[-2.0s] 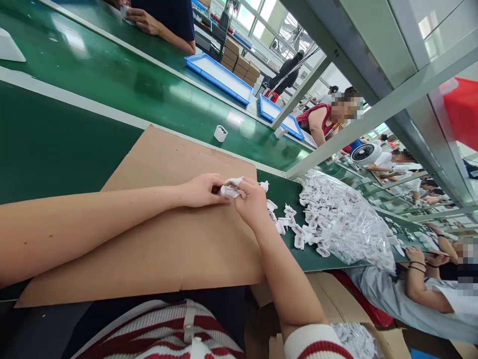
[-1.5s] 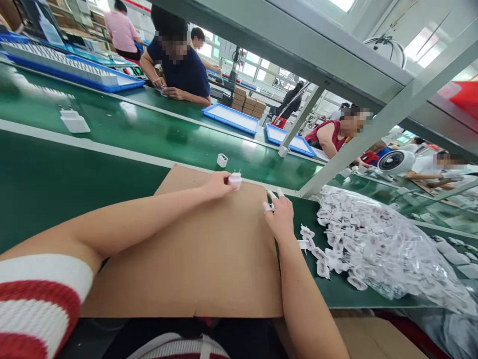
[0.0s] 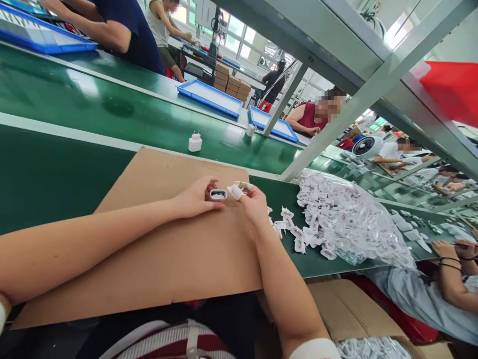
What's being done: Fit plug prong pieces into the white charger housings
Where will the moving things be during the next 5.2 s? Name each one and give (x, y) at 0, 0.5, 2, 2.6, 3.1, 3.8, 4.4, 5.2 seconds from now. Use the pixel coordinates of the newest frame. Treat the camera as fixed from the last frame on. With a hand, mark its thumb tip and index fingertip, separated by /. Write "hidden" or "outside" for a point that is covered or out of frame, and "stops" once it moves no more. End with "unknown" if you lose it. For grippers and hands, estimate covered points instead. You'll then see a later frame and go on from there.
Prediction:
white charger housing: (218, 195) (207, 192) (206, 200) (203, 154) (173, 140) (116, 115) stops
white plug prong piece: (235, 190) (218, 191) (210, 198) (205, 148) (174, 134) (112, 104) stops
left hand: (225, 205)/(220, 185) (222, 205)/(223, 197) (222, 211)/(218, 207) (207, 160)/(205, 156) (205, 144)/(190, 126) (198, 156)/(203, 150) (208, 199)/(209, 192) (209, 196)/(212, 189)
right hand: (231, 188)/(234, 184) (228, 192)/(230, 185) (234, 203)/(220, 195) (221, 194)/(231, 176) (213, 201)/(215, 187) (209, 201)/(212, 193) (211, 203)/(215, 196) (229, 194)/(221, 194)

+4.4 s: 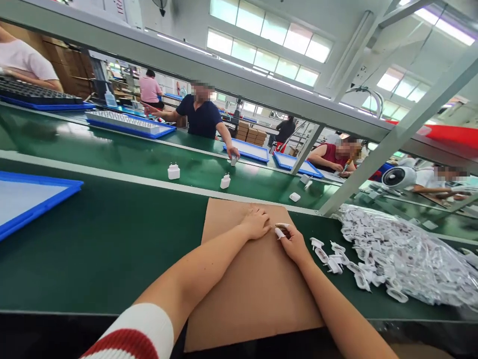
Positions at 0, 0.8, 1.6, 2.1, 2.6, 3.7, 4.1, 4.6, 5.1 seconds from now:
white charger housing: (294, 196) (294, 196) (294, 196) (294, 196) (285, 185) (282, 223) stops
white plug prong piece: hidden hidden (325, 213) (314, 223) (331, 212) (309, 219) (303, 214) (291, 219) (290, 220)
right hand: (277, 230)/(275, 225) (290, 223)/(281, 223) (294, 223)/(286, 216) (289, 231)/(285, 230) (295, 220)/(293, 218) (296, 228)/(294, 223) (293, 221)/(288, 217) (290, 226)/(279, 221) (289, 228)/(281, 228)

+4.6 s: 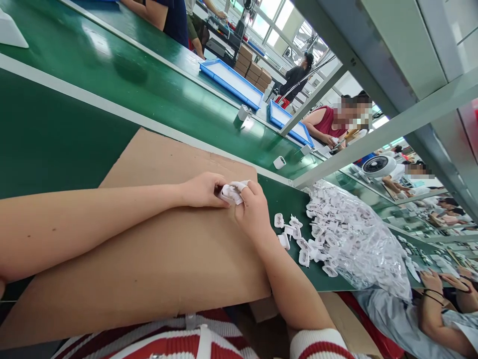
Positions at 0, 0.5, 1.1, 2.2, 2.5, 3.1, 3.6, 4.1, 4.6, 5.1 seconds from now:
white charger housing: (226, 194) (228, 195) (250, 195) (149, 91) (111, 52) stops
white charger housing: (279, 163) (279, 163) (279, 163) (279, 163) (279, 163) (267, 194) (261, 197) (262, 201) (246, 151) (240, 136)
white plug prong piece: (232, 192) (233, 193) (255, 189) (241, 130) (238, 116) stops
white plug prong piece: hidden hidden hidden (298, 204) (304, 206) (355, 207) (293, 195) (284, 202) (256, 146) (248, 127)
left hand: (229, 205)/(227, 199) (230, 205)/(227, 200) (234, 200)/(231, 188) unknown
right hand: (242, 197)/(230, 188) (241, 198)/(231, 197) (254, 217)/(269, 193) (246, 203)/(247, 192) (251, 199)/(250, 191) (266, 193)/(264, 183) (256, 201)/(247, 190) (257, 204)/(247, 200) (256, 199)/(269, 178) (267, 203)/(265, 195)

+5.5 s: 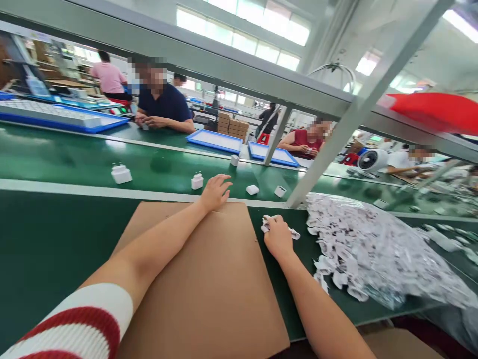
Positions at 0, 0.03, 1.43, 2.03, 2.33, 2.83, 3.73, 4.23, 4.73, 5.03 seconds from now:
white charger housing: (252, 189) (252, 189) (236, 187) (235, 225) (230, 234) (230, 236) (223, 204) (211, 194) (194, 180) (194, 180)
white charger housing: (280, 191) (280, 191) (280, 191) (280, 191) (280, 191) (280, 191) (280, 191) (280, 191) (231, 190) (228, 198)
white plug prong piece: hidden hidden (248, 237) (250, 222) (240, 221) (228, 230) (224, 199) (210, 188) (193, 175) (193, 175)
white plug prong piece: hidden hidden hidden hidden hidden hidden hidden (268, 227) (253, 227) (251, 231)
left hand: (228, 191)/(233, 187) (228, 190)/(232, 186) (241, 192)/(236, 184) (232, 235)/(241, 222) (233, 251)/(239, 231) (236, 247)/(230, 242) (228, 211)/(223, 206) (221, 184)/(210, 170) (224, 181)/(234, 187) (222, 188)/(237, 195)
right hand: (272, 231)/(267, 219) (272, 230)/(267, 219) (248, 242)/(242, 241) (248, 226)/(248, 220) (246, 226)/(246, 222) (239, 238)/(235, 228) (255, 234)/(256, 215) (272, 231)/(268, 218) (255, 226)/(255, 217) (248, 225)/(250, 224)

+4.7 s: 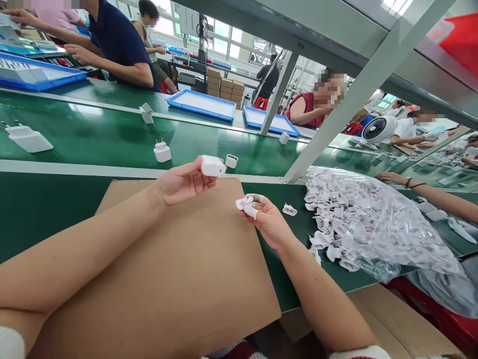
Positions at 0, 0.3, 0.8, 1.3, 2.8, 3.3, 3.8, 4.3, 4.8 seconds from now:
white charger housing: (213, 167) (216, 178) (229, 206) (235, 217) hidden hidden (167, 152) stops
white charger housing: (232, 161) (232, 161) (232, 161) (232, 161) hidden hidden (231, 193) (213, 214) (202, 218)
white plug prong piece: (244, 203) (243, 207) (254, 200) (245, 210) hidden hidden (164, 144) stops
white plug prong piece: hidden hidden hidden hidden hidden hidden (258, 196) (231, 209) (221, 217)
left hand: (205, 155)/(219, 161) (201, 164)/(222, 172) (234, 217)/(231, 196) (235, 226)/(228, 218) unknown
right hand: (245, 207)/(246, 197) (237, 207)/(239, 204) (251, 200)/(249, 196) (236, 211)/(237, 202) (277, 202)/(279, 195) (275, 199)/(278, 190) (255, 194)/(258, 194) (234, 210)/(235, 203) (231, 217)/(218, 213)

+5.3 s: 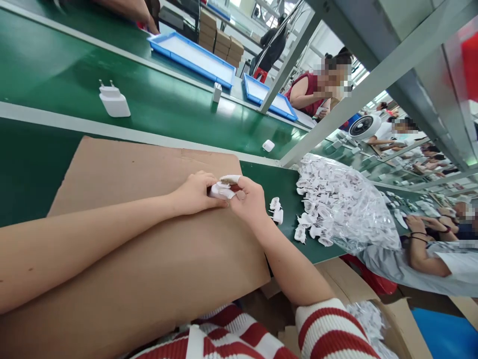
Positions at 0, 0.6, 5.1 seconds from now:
white charger housing: (217, 191) (212, 164) hidden
white plug prong piece: (223, 188) (218, 153) hidden
left hand: (229, 203)/(219, 198) (210, 149)/(221, 164) unknown
right hand: (229, 192)/(221, 182) (264, 207)/(271, 186) (222, 194)/(226, 187)

